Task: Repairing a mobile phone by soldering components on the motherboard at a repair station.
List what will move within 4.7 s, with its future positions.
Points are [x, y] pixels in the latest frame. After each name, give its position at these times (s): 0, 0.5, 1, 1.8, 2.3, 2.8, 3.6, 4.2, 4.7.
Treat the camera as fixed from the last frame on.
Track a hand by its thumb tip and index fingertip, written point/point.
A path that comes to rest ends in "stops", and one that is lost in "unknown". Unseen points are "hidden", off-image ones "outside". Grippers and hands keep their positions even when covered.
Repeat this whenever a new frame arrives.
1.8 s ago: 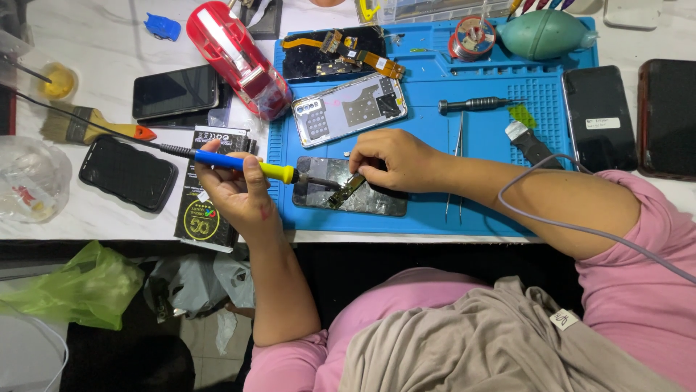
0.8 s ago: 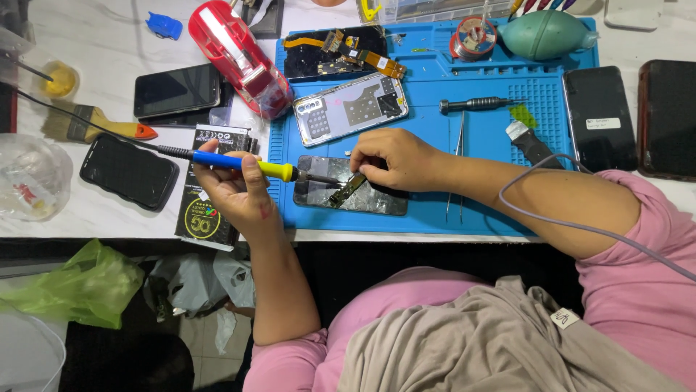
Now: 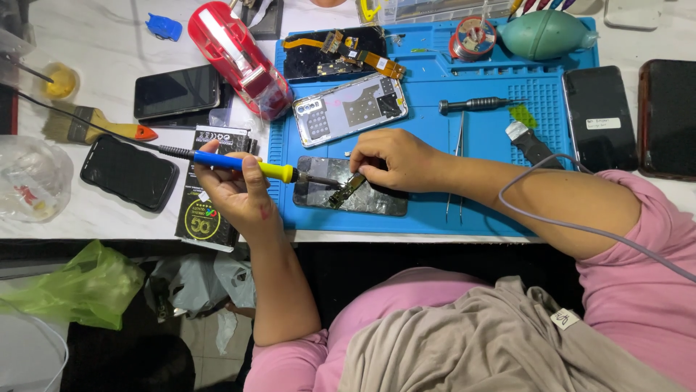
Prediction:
blue and yellow soldering iron: [259, 168] [262, 169] [258, 169] [261, 170] [260, 169] [251, 176] [253, 175] [251, 174] [240, 182]
left hand: [246, 158]/[212, 145] [249, 157]/[214, 144] [245, 158]/[210, 145] [244, 157]/[212, 144] [244, 157]/[211, 145] [235, 164]/[201, 151] [239, 164]/[203, 148] [237, 162]/[202, 148] [229, 173]/[207, 156]

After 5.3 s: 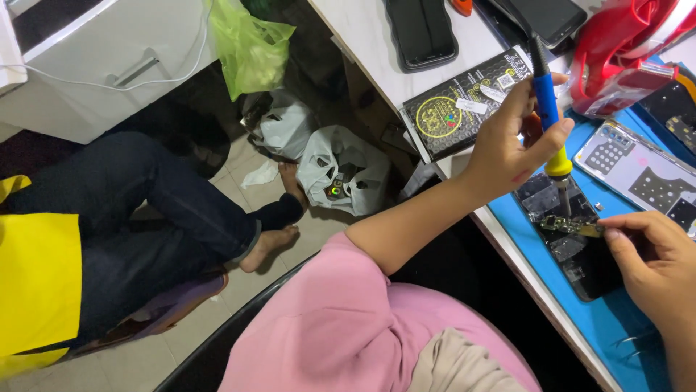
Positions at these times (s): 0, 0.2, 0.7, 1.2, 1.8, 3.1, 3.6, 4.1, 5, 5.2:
blue and yellow soldering iron: [552, 134] [553, 135] [552, 134] [552, 135] [553, 133] [568, 134] [556, 133] [554, 132] stops
small narrow circuit board: [571, 226] [571, 226] [571, 226] [571, 225] [571, 225] [575, 227] [577, 224] [588, 227] stops
left hand: [568, 126]/[565, 90] [569, 127]/[566, 89] [567, 127]/[564, 90] [568, 126]/[565, 90] [568, 126]/[567, 88] [578, 116]/[571, 81] [565, 112]/[555, 71] stops
right hand: [612, 228]/[604, 222] [612, 228]/[604, 221] [612, 229]/[604, 222] [614, 228]/[604, 221] [611, 233]/[604, 220] [606, 241]/[604, 219] [603, 235]/[607, 227] [621, 225]/[617, 220] stops

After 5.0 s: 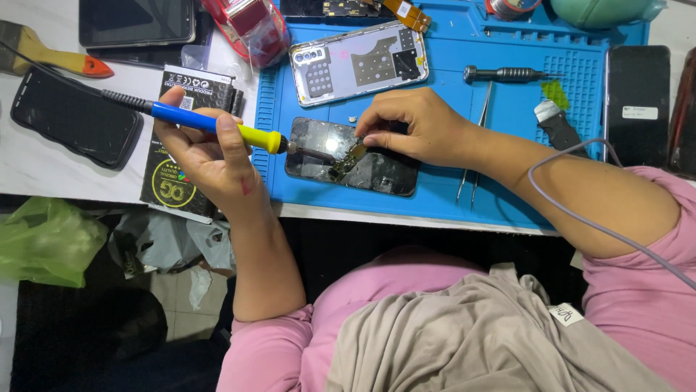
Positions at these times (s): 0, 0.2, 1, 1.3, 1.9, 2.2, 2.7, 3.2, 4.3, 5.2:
left hand: [221, 116]/[169, 93] [218, 117]/[168, 94] [224, 115]/[174, 92] [220, 117]/[168, 94] [216, 117]/[167, 95] [220, 117]/[174, 92] [221, 125]/[177, 99] [226, 122]/[179, 96] [228, 125]/[184, 97] [230, 120]/[186, 92]

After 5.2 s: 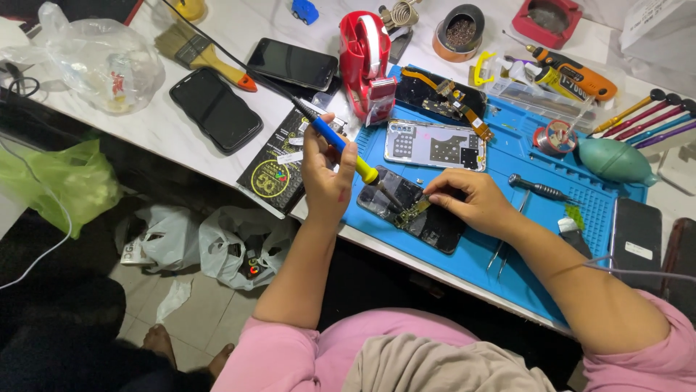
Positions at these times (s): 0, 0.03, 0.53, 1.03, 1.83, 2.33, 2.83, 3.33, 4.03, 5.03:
blue and yellow soldering iron: [350, 155] [350, 153] [347, 154] [366, 178] [320, 150] [334, 156] [367, 152] [386, 157] [356, 159] [356, 160]
left hand: [351, 145]/[329, 118] [351, 145]/[328, 118] [349, 144]/[326, 117] [446, 122]/[443, 118] [500, 171]/[520, 175] [516, 180]/[528, 182] [534, 145]/[505, 166] [434, 174]/[435, 163] [356, 146]/[331, 119] [355, 147]/[331, 119]
right hand: [431, 193]/[425, 192] [430, 194]/[425, 192] [430, 191]/[424, 191] [430, 200]/[424, 197] [433, 204]/[452, 212] [432, 206]/[439, 211] [434, 204]/[441, 207] [434, 196]/[432, 200] stops

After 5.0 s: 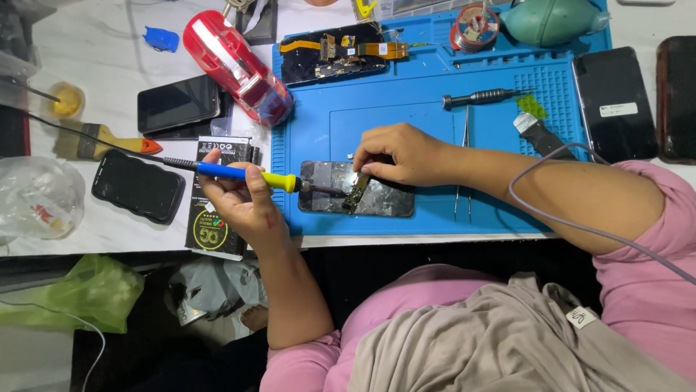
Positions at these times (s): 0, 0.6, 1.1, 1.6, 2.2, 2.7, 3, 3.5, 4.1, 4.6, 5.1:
blue and yellow soldering iron: [261, 177] [263, 177] [265, 176] [258, 179] [258, 180] [246, 182] [234, 184] [241, 169] stops
small narrow circuit board: [357, 193] [358, 195] [360, 195] [355, 191] [353, 190] [342, 169] [344, 159] [348, 151] [349, 150] [347, 148] [343, 151]
left hand: [248, 168]/[210, 153] [251, 167]/[213, 153] [255, 167]/[217, 151] [246, 169]/[208, 155] [247, 169]/[208, 156] [234, 176]/[195, 167] [220, 180]/[189, 176] [229, 173]/[203, 169] [238, 171]/[208, 165] [241, 169]/[210, 165] [237, 171]/[204, 167]
right hand: [360, 168]/[360, 173] [360, 171]/[360, 173] [361, 170]/[361, 173] [361, 165]/[360, 171] [361, 165]/[359, 169] [360, 155]/[358, 158] [367, 150]/[362, 151] [368, 139]/[365, 139] [365, 150]/[363, 138] [368, 144]/[360, 136] [366, 145]/[360, 143]

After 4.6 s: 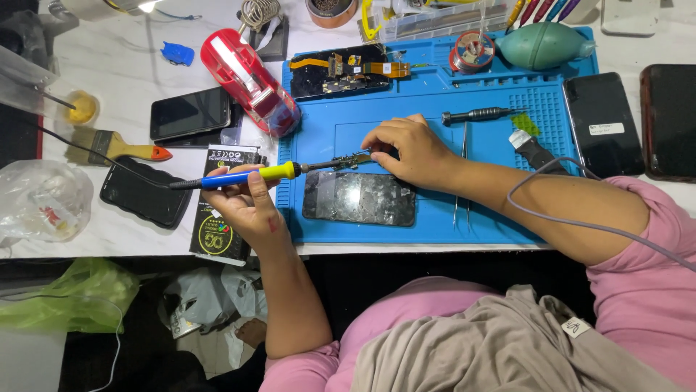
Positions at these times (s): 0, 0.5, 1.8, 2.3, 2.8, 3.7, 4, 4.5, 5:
left hand: [252, 175]/[223, 171] [248, 177]/[218, 173] [245, 180]/[212, 177] stops

